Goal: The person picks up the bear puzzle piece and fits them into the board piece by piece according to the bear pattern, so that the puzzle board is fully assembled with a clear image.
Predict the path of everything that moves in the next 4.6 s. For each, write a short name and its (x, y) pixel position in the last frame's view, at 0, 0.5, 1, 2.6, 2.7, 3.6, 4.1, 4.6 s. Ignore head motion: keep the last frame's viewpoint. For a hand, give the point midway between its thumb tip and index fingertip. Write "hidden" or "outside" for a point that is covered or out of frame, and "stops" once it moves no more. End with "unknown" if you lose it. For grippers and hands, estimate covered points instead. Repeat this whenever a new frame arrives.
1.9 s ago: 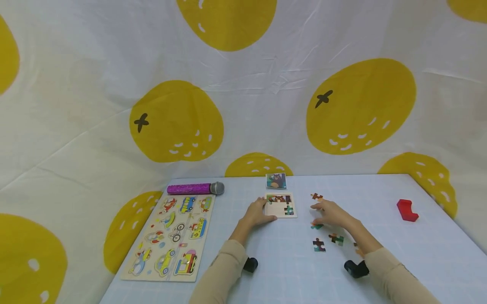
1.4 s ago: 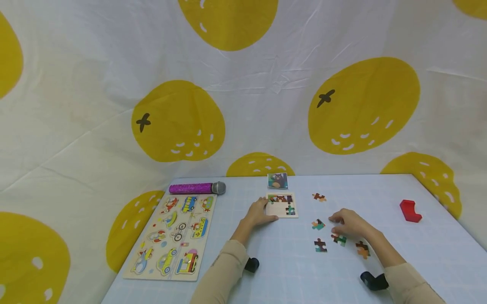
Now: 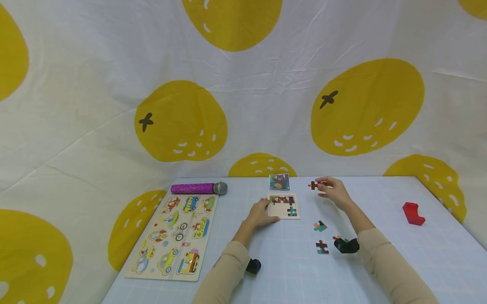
brown and peach jigsaw piece: (314, 185) (308, 174) (288, 195) (280, 204) stops
right hand: (318, 184) (312, 180) (288, 195) (279, 209) stops

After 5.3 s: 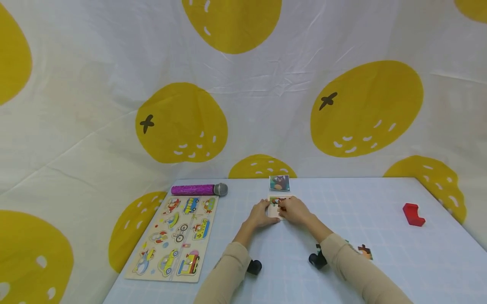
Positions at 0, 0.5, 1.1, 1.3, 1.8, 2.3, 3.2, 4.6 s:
right hand: (280, 215) (278, 210) (280, 213) (280, 213) (279, 212) (279, 212) (293, 203) (288, 200)

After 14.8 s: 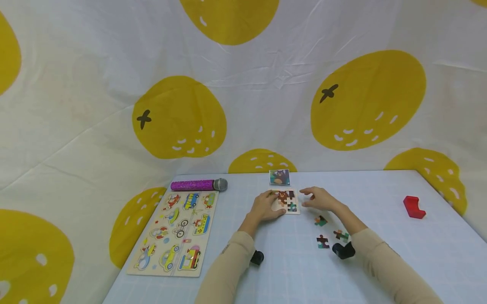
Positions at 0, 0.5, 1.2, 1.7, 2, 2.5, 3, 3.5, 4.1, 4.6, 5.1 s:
teal and peach jigsaw piece: (320, 221) (320, 221) (316, 176) (311, 168) (306, 174) (290, 181) (288, 177) (288, 177) (288, 177) (290, 173) (288, 172)
right hand: (302, 200) (319, 222) (320, 177) (316, 169) (310, 173) (294, 180) stops

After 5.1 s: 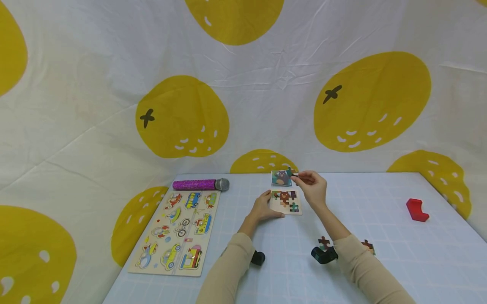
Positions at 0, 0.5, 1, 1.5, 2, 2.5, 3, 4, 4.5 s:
teal and peach jigsaw piece: (291, 172) (285, 194) (278, 204) (281, 204) (276, 205) stops
green and brown jigsaw piece: (343, 237) (343, 237) (343, 237) (343, 237) (343, 237) (343, 237) (343, 237) (331, 208) (314, 179)
right hand: (297, 177) (291, 194) (281, 210) (284, 210) (279, 211) (301, 199) (331, 228) (329, 209) (317, 178)

